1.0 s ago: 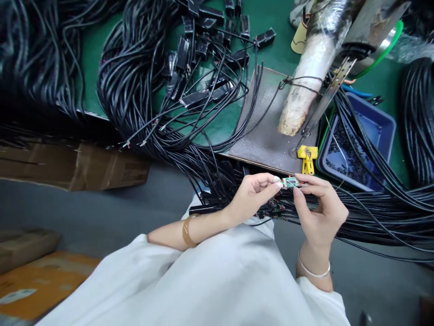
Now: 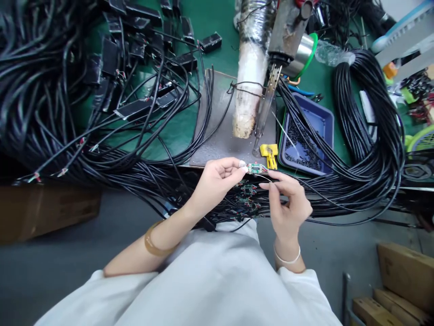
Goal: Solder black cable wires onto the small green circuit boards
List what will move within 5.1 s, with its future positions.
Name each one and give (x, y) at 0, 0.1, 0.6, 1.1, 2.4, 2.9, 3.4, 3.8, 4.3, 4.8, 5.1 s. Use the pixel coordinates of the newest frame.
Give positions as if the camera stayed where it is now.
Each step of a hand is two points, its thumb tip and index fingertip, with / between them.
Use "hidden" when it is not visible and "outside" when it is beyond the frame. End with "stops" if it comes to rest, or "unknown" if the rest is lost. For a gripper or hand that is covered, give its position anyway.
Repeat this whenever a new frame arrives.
small green circuit board with attached wires: (255, 168) (255, 169) (255, 165) (257, 162) (259, 165) (255, 168) (254, 172) (256, 171) (256, 168) (255, 163) (256, 160)
right hand: (270, 187)/(270, 185) (264, 184)/(263, 182) (260, 176)/(260, 176) (261, 174)/(264, 176) (286, 175)/(287, 172) (261, 178)/(257, 166) (258, 177)/(251, 169) (258, 184)/(252, 174) (263, 176)/(264, 177) (261, 172)/(261, 172) (262, 169)/(262, 171)

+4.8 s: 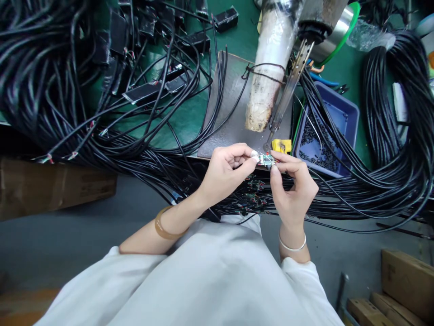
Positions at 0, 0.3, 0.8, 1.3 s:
small green circuit board with attached wires: (267, 160) (268, 156) (273, 148) (274, 148)
left hand: (259, 161)/(257, 166) (259, 159)/(259, 164) (263, 150)/(264, 153) (261, 150)/(262, 152)

